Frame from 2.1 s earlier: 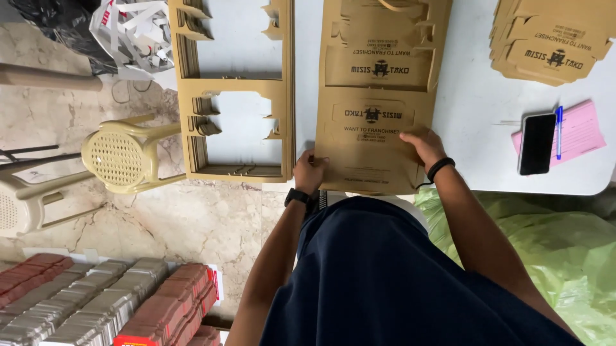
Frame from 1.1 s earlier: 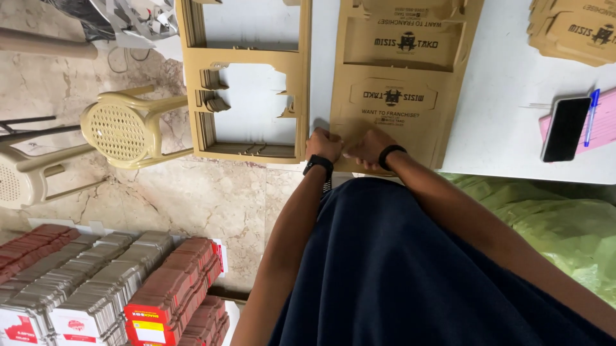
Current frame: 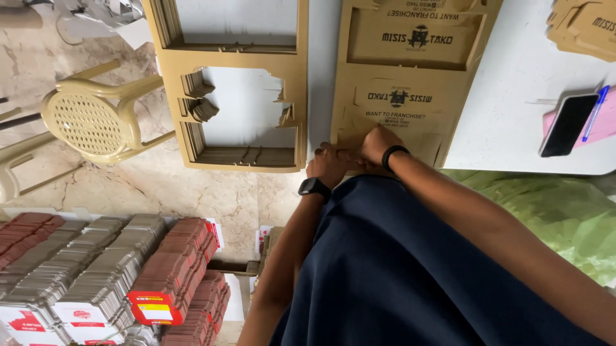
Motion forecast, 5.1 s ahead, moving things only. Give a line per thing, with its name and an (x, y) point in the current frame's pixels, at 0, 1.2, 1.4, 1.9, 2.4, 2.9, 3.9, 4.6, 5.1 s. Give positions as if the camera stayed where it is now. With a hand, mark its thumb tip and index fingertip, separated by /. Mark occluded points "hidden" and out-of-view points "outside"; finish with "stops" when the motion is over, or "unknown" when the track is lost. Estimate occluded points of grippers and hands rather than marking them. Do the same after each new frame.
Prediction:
bunch of brown die-cut cardboard sheet frames: (406, 69) (413, 79) (415, 78) (408, 80) (403, 66) (397, 77) (410, 87) (411, 92) (405, 81)
left hand: (341, 154)/(328, 152) (335, 167)/(344, 163) (337, 165)/(348, 165) (338, 168)/(350, 170) (343, 156)/(331, 149) (339, 167)/(324, 149) (411, 146)/(417, 126) (362, 99)/(349, 96) (359, 106)/(347, 102)
right hand: (356, 150)/(363, 163) (369, 174)/(387, 181) (373, 173)/(391, 177) (364, 168)/(387, 174) (399, 146)/(405, 158) (419, 173)/(436, 170) (436, 178)/(419, 193) (386, 126)/(386, 149) (364, 113)/(363, 122)

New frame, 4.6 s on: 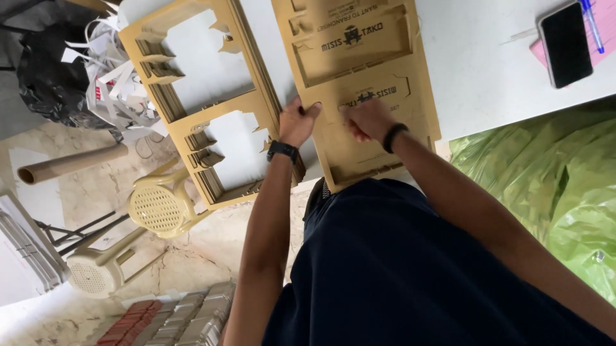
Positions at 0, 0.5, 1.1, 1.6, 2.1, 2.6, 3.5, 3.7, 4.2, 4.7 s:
left hand: (321, 102)/(313, 104) (323, 109)/(315, 110) (335, 124)/(325, 129) (319, 132)/(311, 130) (337, 134)/(327, 133) (332, 130)/(322, 140) (329, 114)/(330, 114) (335, 105)/(333, 102) (323, 128)/(311, 124) (323, 129)/(308, 122)
right hand: (343, 113)/(351, 131) (336, 115)/(336, 122) (361, 140)/(364, 138) (313, 130)/(332, 140) (347, 133)/(357, 138) (341, 151)/(351, 152) (326, 120)/(332, 133) (328, 128)/(332, 138) (414, 84)/(424, 76) (407, 74)/(418, 68)

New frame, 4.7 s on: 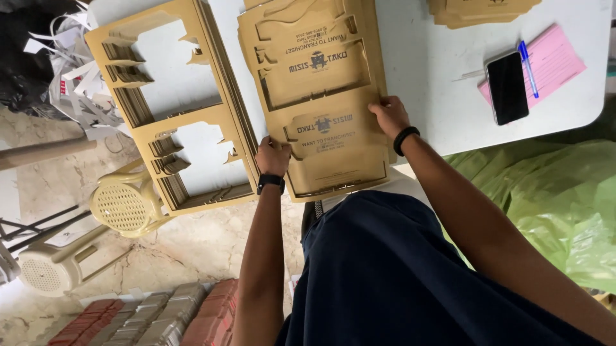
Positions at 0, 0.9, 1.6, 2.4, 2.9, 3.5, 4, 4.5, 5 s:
left hand: (287, 148)/(273, 139) (361, 116)/(304, 106) (351, 125)/(301, 101) (357, 129)/(304, 101) (362, 134)/(308, 99) (360, 136)/(306, 103) (354, 135)/(311, 103) (357, 129)/(310, 100) (341, 164)/(335, 108)
right hand: (366, 105)/(379, 99) (363, 115)/(369, 111) (355, 108)/(372, 111) (369, 131)/(377, 124) (369, 143)/(379, 135) (366, 145)/(378, 145) (370, 146)/(373, 146) (364, 158)/(383, 152) (372, 171)/(381, 168)

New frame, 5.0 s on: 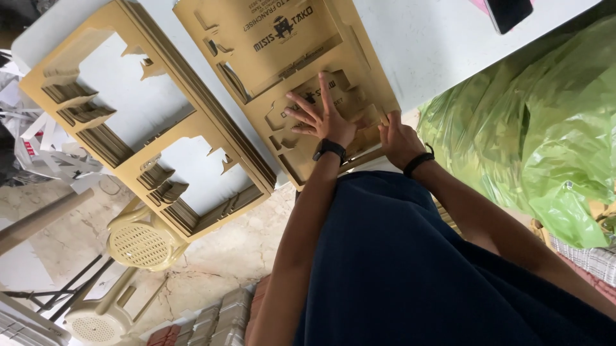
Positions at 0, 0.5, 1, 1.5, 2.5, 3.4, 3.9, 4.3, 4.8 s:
left hand: (344, 132)/(319, 73) (350, 101)/(306, 79) (351, 90)/(305, 74) (338, 89)/(299, 80) (339, 84)/(294, 80) (340, 83)/(294, 82) (339, 82)/(296, 82) (336, 82)/(294, 80) (335, 91)/(294, 80)
right hand: (379, 128)/(388, 122) (369, 99)/(379, 101) (369, 84)/(370, 97) (361, 89)/(379, 100) (349, 68)/(360, 75) (355, 66)/(360, 75) (355, 60)/(360, 85) (355, 63)/(362, 74) (357, 53)/(361, 69)

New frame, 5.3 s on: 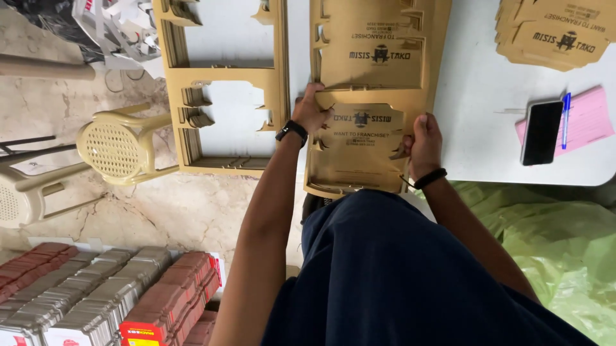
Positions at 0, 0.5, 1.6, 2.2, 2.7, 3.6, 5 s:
bunch of brown die-cut cardboard sheet frames: (370, 97) (370, 98) (362, 141) (368, 156) (380, 162) (394, 126) (464, 56)
bunch of printed brown box blanks: hidden hidden (362, 135) (361, 138) (374, 148) stops
left hand: (336, 113)/(325, 88) (330, 112)/(325, 93) (331, 179)/(319, 157) (338, 184)/(331, 164) (352, 187)/(356, 163) (354, 146)/(354, 123) (392, 92)/(390, 54)
right hand: (423, 115)/(417, 125) (423, 113)/(414, 119) (360, 161)/(363, 158) (351, 161)/(347, 129) (391, 168)/(422, 139) (430, 143)/(427, 113) (508, 72)/(542, 49)

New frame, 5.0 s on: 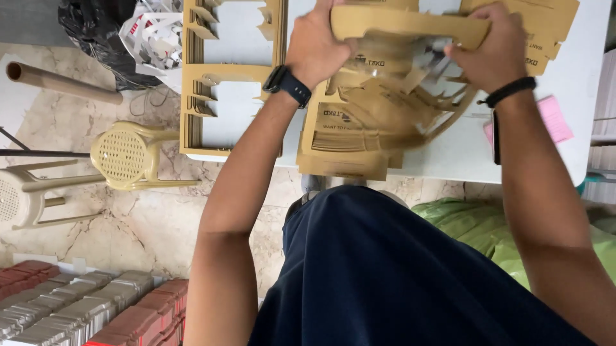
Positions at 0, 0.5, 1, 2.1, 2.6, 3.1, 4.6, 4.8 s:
bunch of brown die-cut cardboard sheet frames: (408, 24) (412, 39) (431, 60) (470, 68) (335, 65) (216, 6) (192, 17) (180, 10)
left hand: (352, 43)/(348, 12) (357, 70)/(360, 40) (418, 46)/(385, 48) (379, 88)/(413, 28) (278, 100)/(282, 39) (155, 40)/outside (135, 42)/(129, 7) (126, 39)/(116, 4)
right hand: (450, 48)/(471, 27) (453, 77)/(476, 49) (510, 62)/(540, 20) (505, 83)/(491, 73) (374, 80)/(390, 51) (281, 32)/outside (244, 44)/(248, 4) (231, 33)/outside

